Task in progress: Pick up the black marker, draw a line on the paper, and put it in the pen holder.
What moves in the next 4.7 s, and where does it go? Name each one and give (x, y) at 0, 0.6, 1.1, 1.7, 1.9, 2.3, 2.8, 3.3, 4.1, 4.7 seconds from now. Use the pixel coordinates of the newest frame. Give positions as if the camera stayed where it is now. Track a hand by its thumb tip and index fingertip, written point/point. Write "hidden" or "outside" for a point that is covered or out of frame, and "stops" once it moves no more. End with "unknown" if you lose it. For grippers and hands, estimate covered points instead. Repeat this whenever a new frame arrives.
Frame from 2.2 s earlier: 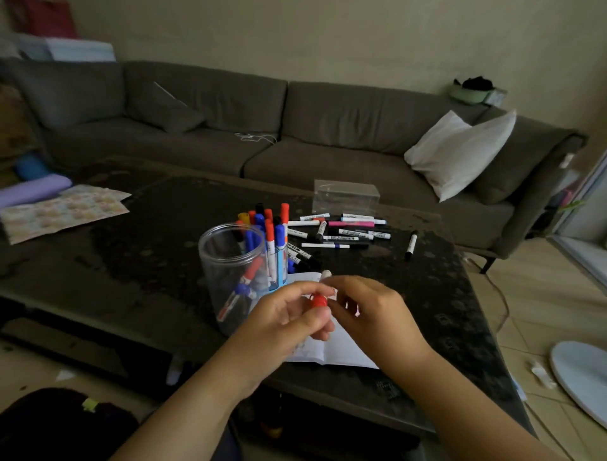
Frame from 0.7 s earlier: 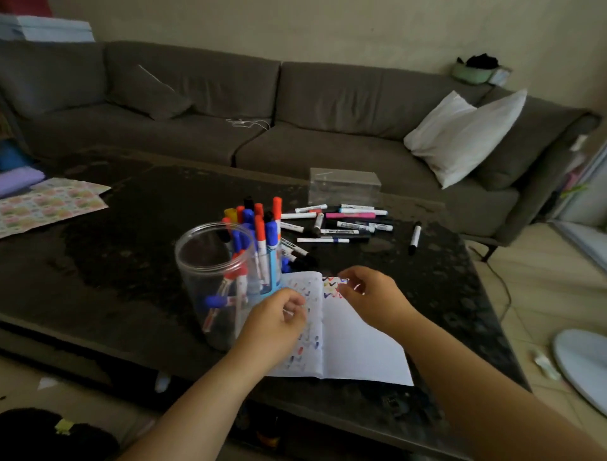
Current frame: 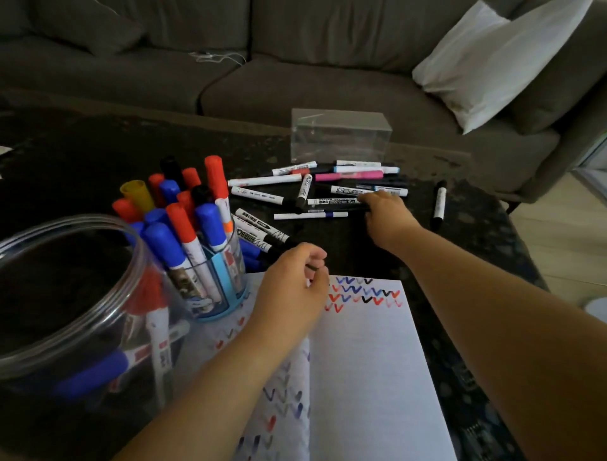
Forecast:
all-black marker: (345, 213) (371, 246) outside outside outside outside (419, 311) (401, 301) (416, 293) (432, 361)
left hand: (324, 261)/(326, 246) (327, 294)/(335, 284) (374, 342)/(391, 333) (374, 405)/(426, 448) (309, 342)/(332, 369) (313, 363)/(314, 366) (337, 352)/(333, 333) (347, 349)/(340, 332) (343, 341)/(340, 335) (319, 378)/(342, 404)
right hand: (370, 215)/(360, 194) (386, 254)/(385, 240) (431, 346)/(378, 359) outside outside (413, 406)/(393, 366) (380, 293)/(359, 301) (360, 295)/(367, 307) (375, 283)/(376, 298) (414, 355)/(440, 417)

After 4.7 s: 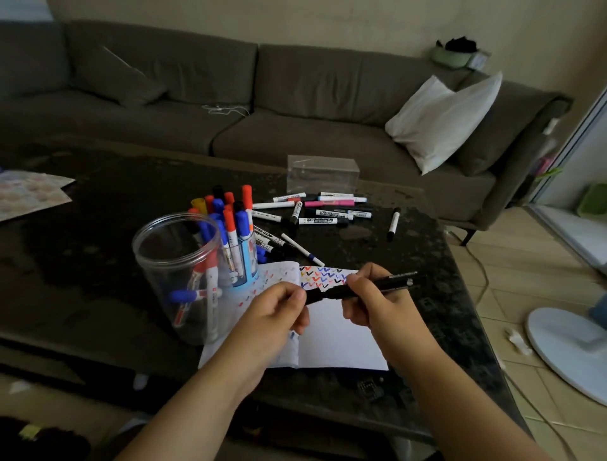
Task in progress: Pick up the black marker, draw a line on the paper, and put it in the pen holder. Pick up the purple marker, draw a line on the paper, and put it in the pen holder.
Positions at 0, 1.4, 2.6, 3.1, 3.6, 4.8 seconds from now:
all-black marker: (360, 288) (249, 297) (200, 299) stops
slim white marker with purple band: (303, 250) (303, 250) (303, 250) (301, 249) (321, 237) (345, 320)
left hand: (302, 287)/(313, 300) (223, 300)/(225, 296) (262, 300)/(266, 282) (297, 275)/(299, 264) (298, 271)/(302, 267) (327, 290)/(351, 300)
right hand: (345, 274)/(353, 293) (226, 317)/(213, 295) (301, 270)/(301, 262) (314, 258)/(318, 251) (326, 237)/(329, 234) (338, 315)/(338, 348)

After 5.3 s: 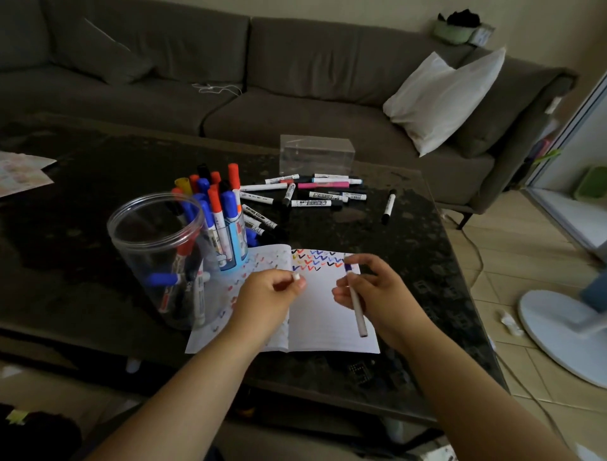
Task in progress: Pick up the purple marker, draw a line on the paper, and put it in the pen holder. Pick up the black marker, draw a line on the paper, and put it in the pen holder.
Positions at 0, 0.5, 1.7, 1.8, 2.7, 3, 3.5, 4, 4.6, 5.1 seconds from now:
slim white marker with purple band: (356, 300) (359, 259) (359, 269) (360, 268) (362, 273) (364, 277) (305, 270) (207, 295) (171, 154) (186, 289)
left hand: (305, 274)/(305, 272) (316, 283)/(316, 282) (320, 282)/(320, 279) (320, 282)/(321, 277) (296, 277)/(307, 269) (292, 290)/(309, 294) (254, 283)/(257, 295) (162, 267)/(170, 267) (124, 251)/(121, 221) (204, 282)/(210, 270)
right hand: (350, 273)/(342, 262) (334, 253)/(329, 254) (335, 262)/(339, 271) (336, 262)/(340, 270) (342, 263)/(340, 276) (335, 270)/(333, 289) (288, 281)/(281, 309) (190, 271)/(193, 264) (152, 128)/(155, 139) (229, 221)/(233, 212)

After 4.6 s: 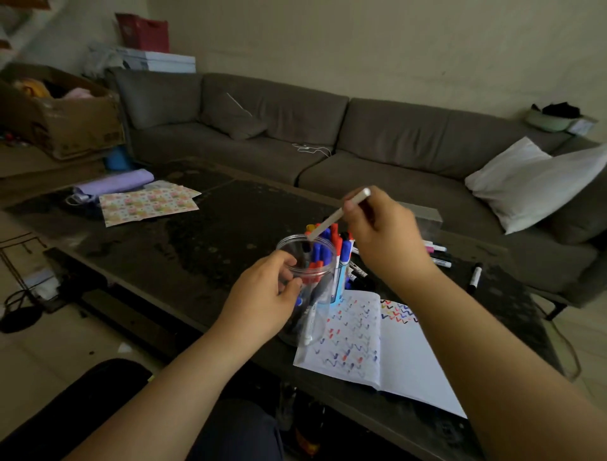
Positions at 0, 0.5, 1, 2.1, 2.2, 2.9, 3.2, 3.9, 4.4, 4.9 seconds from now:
slim white marker with purple band: (339, 214) (309, 312) stops
black-capped white marker: (475, 278) (475, 278) (475, 278) (436, 318) (425, 332) (447, 394) (464, 420) (465, 408) (472, 352) (458, 325)
left hand: (299, 274)/(299, 253) (337, 308)/(341, 300) (408, 313)/(411, 309) (415, 298)/(424, 302) (413, 299)/(418, 302) (435, 338)/(450, 344) (448, 340)/(462, 356) (402, 351)/(402, 348) (405, 338)/(400, 328) (404, 341)/(399, 332)
right hand: (347, 200)/(345, 207) (359, 266)/(358, 259) (453, 317)/(455, 311) (438, 343)/(440, 324) (424, 361)/(419, 336) (434, 348)/(421, 369) (443, 358)/(434, 385) (460, 373)/(442, 359) (448, 327)/(436, 334) (430, 314)/(436, 327)

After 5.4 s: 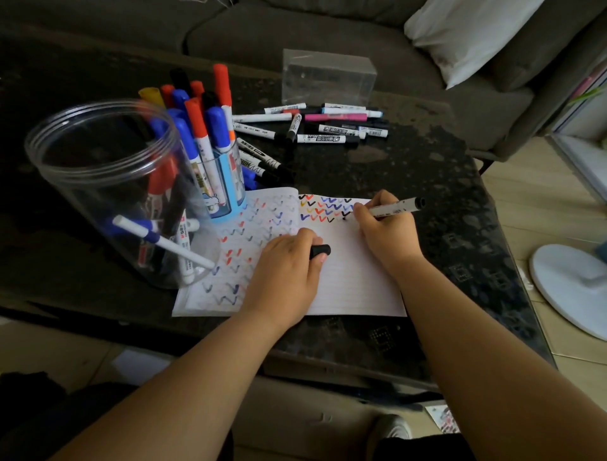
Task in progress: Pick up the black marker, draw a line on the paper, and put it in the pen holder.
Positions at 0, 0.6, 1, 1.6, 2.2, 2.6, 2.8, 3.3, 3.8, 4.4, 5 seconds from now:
black-capped white marker: (387, 209) (398, 208) (413, 214) (468, 258) (516, 313) (285, 300) outside outside hidden hidden hidden
left hand: (324, 247)/(318, 237) (326, 244)/(319, 235) (318, 238)/(318, 235) (340, 271)/(354, 272) (401, 337)/(424, 362) (213, 332)/(228, 329) outside outside outside (319, 212)/(324, 200) (327, 165)/(325, 151)
right hand: (357, 204)/(366, 216) (364, 201)/(372, 216) (376, 205)/(377, 214) (414, 231)/(430, 268) (426, 263)/(469, 326) (319, 277)/(292, 288) (55, 300)/(57, 328) outside (17, 320)/outside (376, 212)/(371, 204) (346, 145)/(339, 123)

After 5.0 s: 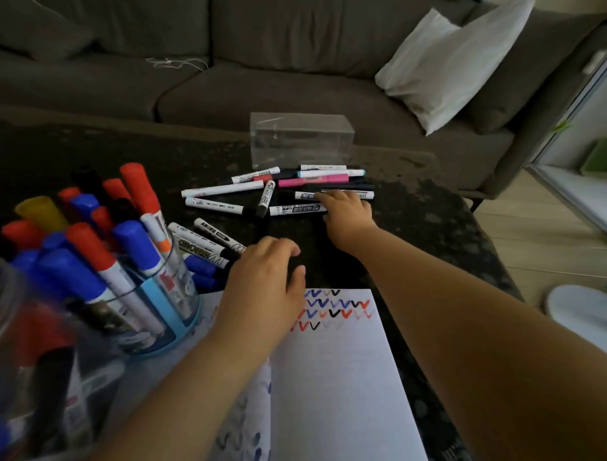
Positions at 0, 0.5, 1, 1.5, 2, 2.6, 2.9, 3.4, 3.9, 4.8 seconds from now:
black-capped white marker: (303, 209) (347, 228) outside outside outside (425, 355) (408, 319) (389, 324) (412, 321) outside
left hand: (303, 258)/(300, 237) (299, 282)/(300, 259) (314, 420)/(388, 430) outside outside/(301, 451) (328, 408)/(316, 384) (321, 404)/(309, 377) (319, 399)/(307, 375) (316, 397)/(305, 371) outside
right hand: (328, 215)/(317, 189) (341, 224)/(348, 219) outside outside outside (368, 335)/(372, 339) (365, 308)/(367, 319) (349, 314)/(353, 324) (369, 308)/(371, 324) outside

